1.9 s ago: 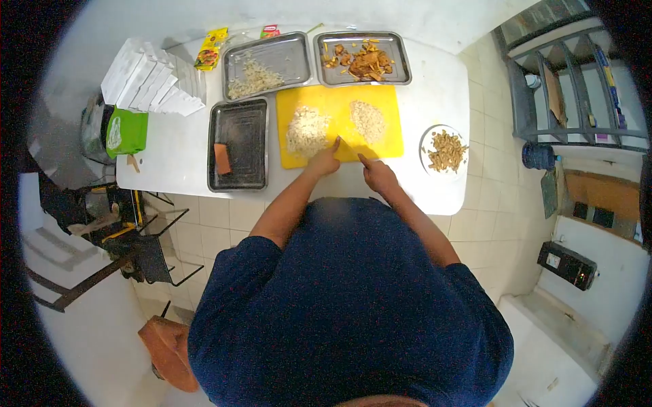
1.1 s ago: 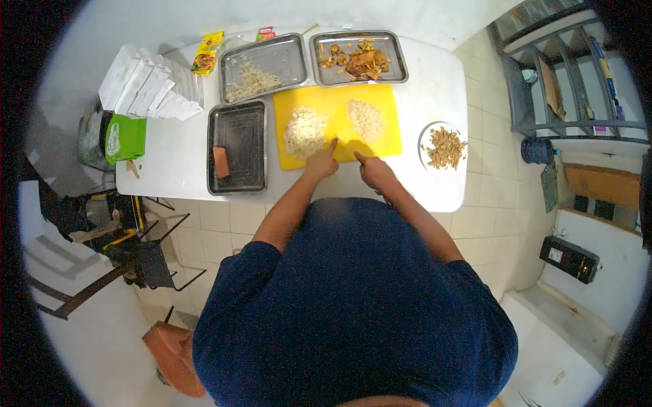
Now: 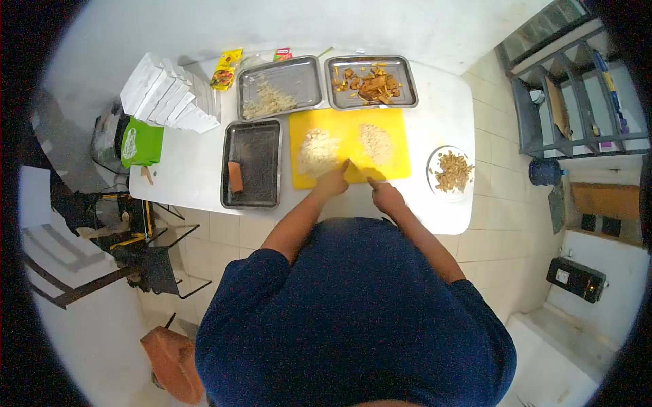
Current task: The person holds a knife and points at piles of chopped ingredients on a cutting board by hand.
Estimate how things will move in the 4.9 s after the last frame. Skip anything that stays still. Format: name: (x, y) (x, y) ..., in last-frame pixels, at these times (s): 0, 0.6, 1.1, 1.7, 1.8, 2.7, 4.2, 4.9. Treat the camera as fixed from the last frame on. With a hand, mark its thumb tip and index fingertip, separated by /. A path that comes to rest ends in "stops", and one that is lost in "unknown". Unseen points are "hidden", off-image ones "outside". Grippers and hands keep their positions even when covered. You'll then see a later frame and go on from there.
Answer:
black-handled kitchen knife: (367, 177) (367, 177) (366, 176) (366, 174) (366, 174) (381, 185) (375, 180) (370, 177)
left hand: (342, 184)/(347, 159) (342, 184)/(347, 159) (343, 184)/(347, 160) (344, 187)/(346, 160) (345, 188)/(346, 161) (355, 192)/(360, 163) (348, 166)/(345, 165) (326, 155)/(328, 147)
right hand: (376, 192)/(369, 178) (376, 191)/(370, 176) (376, 192)/(369, 178) (377, 190)/(371, 176) (375, 188)/(369, 174) (388, 195)/(381, 182) (380, 194)/(385, 186) (373, 190)/(379, 183)

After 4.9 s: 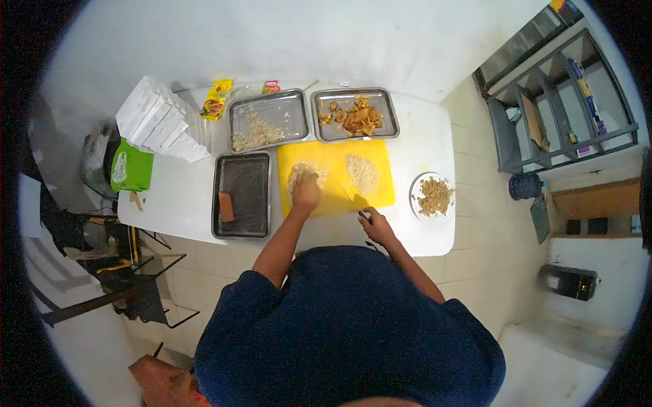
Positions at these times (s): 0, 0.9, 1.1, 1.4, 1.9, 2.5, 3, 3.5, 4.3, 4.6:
left hand: (315, 186)/(316, 179) (309, 182)/(313, 175) (308, 179)/(310, 174) (308, 177)/(306, 176) (306, 172)/(304, 166) (317, 170)/(319, 171) (305, 181)/(304, 179) (303, 185)/(299, 170) (301, 189)/(298, 185) (299, 185)/(297, 185)
right hand: (360, 218)/(365, 212) (359, 211)/(364, 205) (362, 212)/(366, 205) (363, 216)/(367, 211) (363, 218)/(368, 211) (360, 222)/(365, 216) (363, 223)/(367, 217) (371, 213)/(374, 209) (369, 229)/(372, 221) (368, 227)/(371, 218)

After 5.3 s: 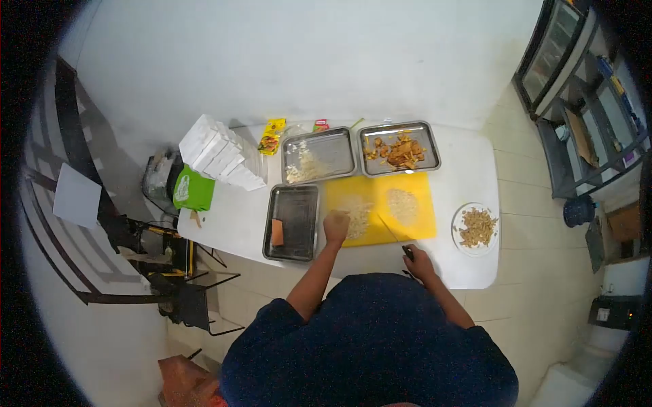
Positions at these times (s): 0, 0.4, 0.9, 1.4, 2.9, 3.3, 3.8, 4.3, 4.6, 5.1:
black-handled kitchen knife: (398, 240) (403, 241) (411, 236) (413, 238) (404, 236) (406, 235) (403, 234) (402, 232) (400, 228) (411, 235)
left hand: (346, 217)/(344, 213) (360, 219)/(356, 214) (387, 222)/(386, 220) (381, 231)/(374, 218) (393, 245)/(386, 223) (392, 246)/(385, 223) (390, 245)/(384, 226) (386, 246)/(384, 224) (386, 246)/(385, 223) (386, 236)/(384, 216)
right hand: (404, 258)/(407, 248) (409, 257)/(411, 249) (420, 252)/(421, 243) (419, 254)/(421, 246) (412, 252)/(407, 238) (414, 250)/(408, 237) (411, 248)/(406, 237) (410, 247)/(405, 234) (404, 238)/(401, 225) (419, 249)/(419, 238)

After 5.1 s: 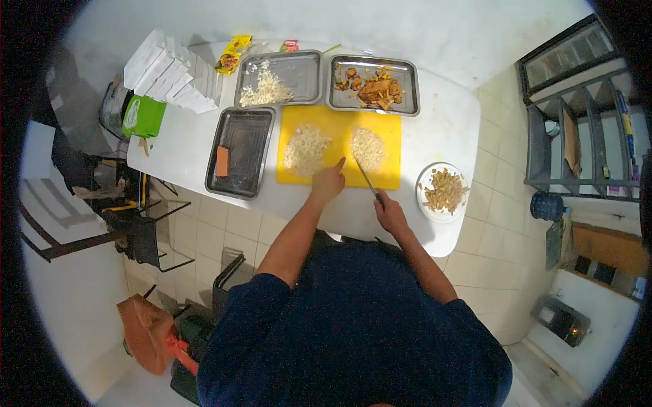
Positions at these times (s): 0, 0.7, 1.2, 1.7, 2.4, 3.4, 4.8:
black-handled kitchen knife: (370, 184) (362, 177) (361, 176) (361, 179) (357, 178) (352, 178) (349, 179)
right hand: (376, 202)/(379, 188) (368, 193)/(363, 177) (368, 191)/(361, 177) (368, 193)/(362, 179) (364, 195)/(359, 178) (358, 197)/(353, 175) (354, 194)/(349, 175)

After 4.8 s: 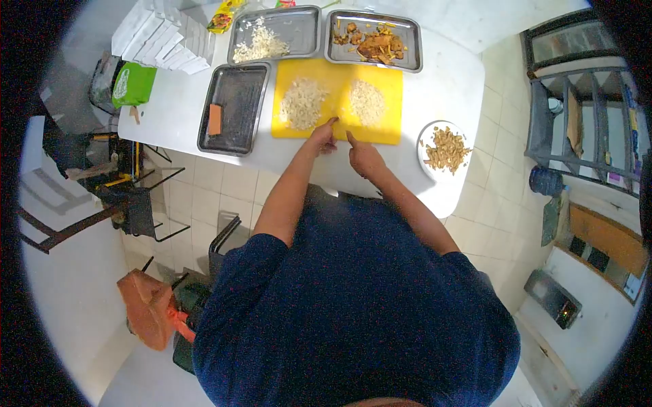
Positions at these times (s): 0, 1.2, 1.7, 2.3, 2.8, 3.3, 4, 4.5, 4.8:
left hand: (333, 132)/(337, 121) (329, 147)/(340, 123) (325, 151)/(336, 127) (325, 157)/(335, 129) (325, 160)/(334, 131) (329, 142)/(340, 118) (329, 144)/(341, 120) (331, 144)/(340, 121) (324, 125)/(327, 109)
right hand: (353, 147)/(348, 127) (371, 148)/(360, 131) (374, 151)/(359, 133) (372, 148)/(359, 129) (364, 151)/(356, 129) (365, 157)/(361, 137) (363, 151)/(356, 134) (367, 159)/(357, 139) (366, 163)/(358, 144)

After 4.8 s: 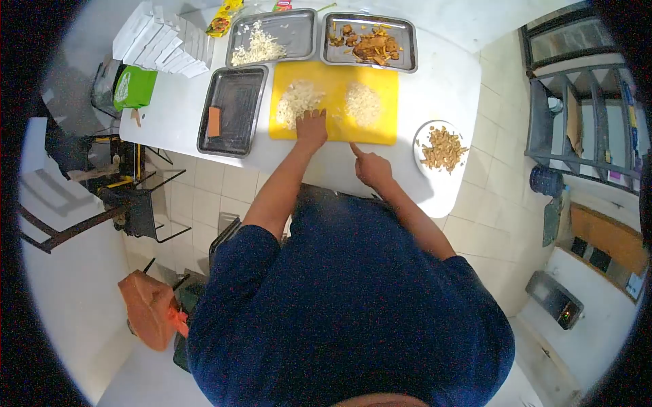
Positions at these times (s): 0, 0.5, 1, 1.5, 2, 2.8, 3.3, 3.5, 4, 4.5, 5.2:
black-handled kitchen knife: (350, 141) (352, 129) (359, 130) (355, 145) (348, 143) (346, 142) (345, 141) (345, 141) (345, 141) (343, 134) (347, 133)
left hand: (320, 126)/(323, 110) (320, 134)/(324, 115) (331, 135)/(330, 118) (326, 142)/(329, 122) (333, 146)/(328, 122) (332, 150)/(327, 121) (329, 140)/(325, 117) (332, 138)/(328, 120) (328, 137)/(327, 119) (326, 145)/(328, 122) (326, 147)/(328, 121)
right hand: (361, 163)/(353, 145) (359, 146)/(352, 129) (364, 149)/(361, 130) (361, 159)/(355, 142) (356, 159)/(348, 141) (354, 157)/(346, 139) (354, 158)/(346, 139) (354, 159)/(345, 140) (354, 160)/(345, 143) (353, 147)/(344, 135) (358, 150)/(346, 133)

